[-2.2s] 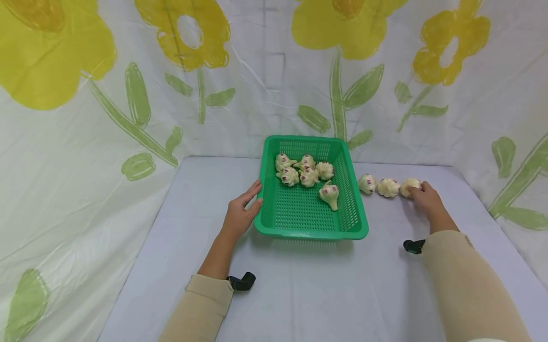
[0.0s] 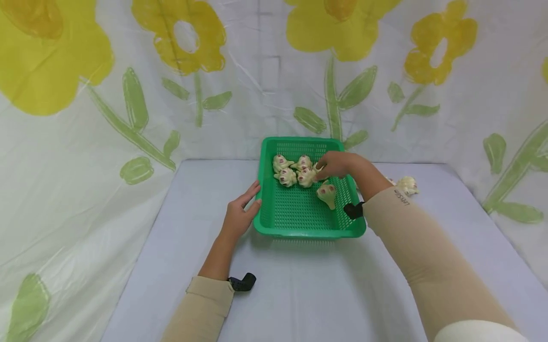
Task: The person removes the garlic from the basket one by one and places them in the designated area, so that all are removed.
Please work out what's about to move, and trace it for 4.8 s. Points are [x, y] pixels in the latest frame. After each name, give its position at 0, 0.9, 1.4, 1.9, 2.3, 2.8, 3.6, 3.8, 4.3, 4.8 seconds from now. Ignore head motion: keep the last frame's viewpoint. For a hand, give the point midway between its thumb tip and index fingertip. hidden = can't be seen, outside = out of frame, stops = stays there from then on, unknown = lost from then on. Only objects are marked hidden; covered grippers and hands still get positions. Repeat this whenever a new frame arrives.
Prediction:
white garlic bulb: [326, 194] [318, 193] [316, 193] [316, 191] [331, 160] [371, 167] [365, 198] [366, 198] stops
right hand: [311, 174] [312, 193] [311, 196] [316, 191] [324, 161] [364, 165] [361, 194] [361, 194] stops

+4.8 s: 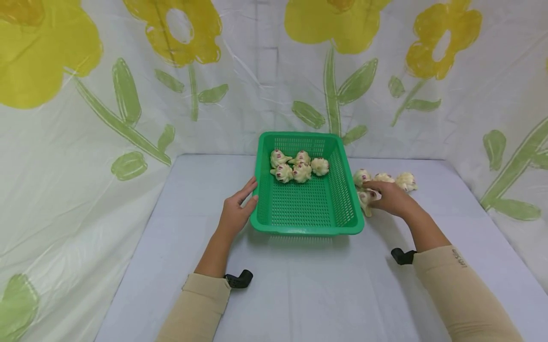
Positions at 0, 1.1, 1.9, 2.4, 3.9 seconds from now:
right hand: [363, 194] [311, 154] [299, 158] [298, 164] [295, 174]

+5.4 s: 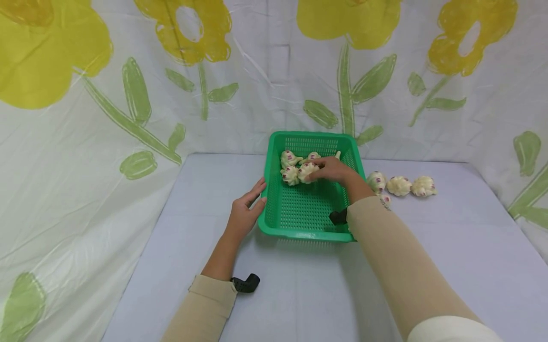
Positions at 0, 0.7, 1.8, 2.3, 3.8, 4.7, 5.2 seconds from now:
white garlic bulb: [308, 172] [309, 161] [330, 137] [385, 137] [407, 206] stops
right hand: [303, 170] [305, 158] [326, 137] [381, 139] [402, 203] [402, 201] [405, 181]

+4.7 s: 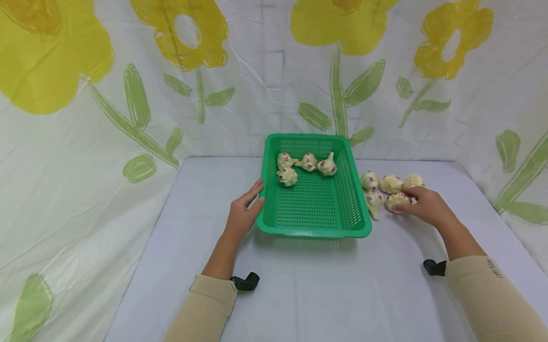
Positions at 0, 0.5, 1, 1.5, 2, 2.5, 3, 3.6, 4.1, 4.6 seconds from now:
right hand: [394, 198] [395, 179] [376, 163] [330, 155] [303, 148] [294, 142] [284, 164] [280, 176] stops

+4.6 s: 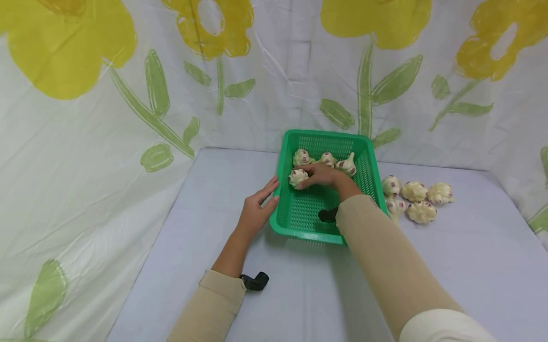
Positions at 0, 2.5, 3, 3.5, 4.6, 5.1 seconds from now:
white garlic bulb: [298, 178] [469, 210] [464, 211] [458, 212] stops
right hand: [293, 177] [464, 203] unknown

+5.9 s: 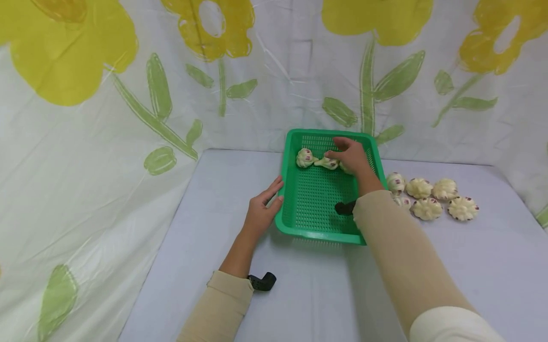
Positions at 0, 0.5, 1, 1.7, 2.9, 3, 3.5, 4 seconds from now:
white garlic bulb: [330, 161] [329, 160] [328, 161] [327, 161] [329, 157] [330, 156] [333, 148] [344, 135]
right hand: [326, 146] [325, 152] [325, 159] [322, 159] [325, 153] [325, 152] [327, 144] [338, 132]

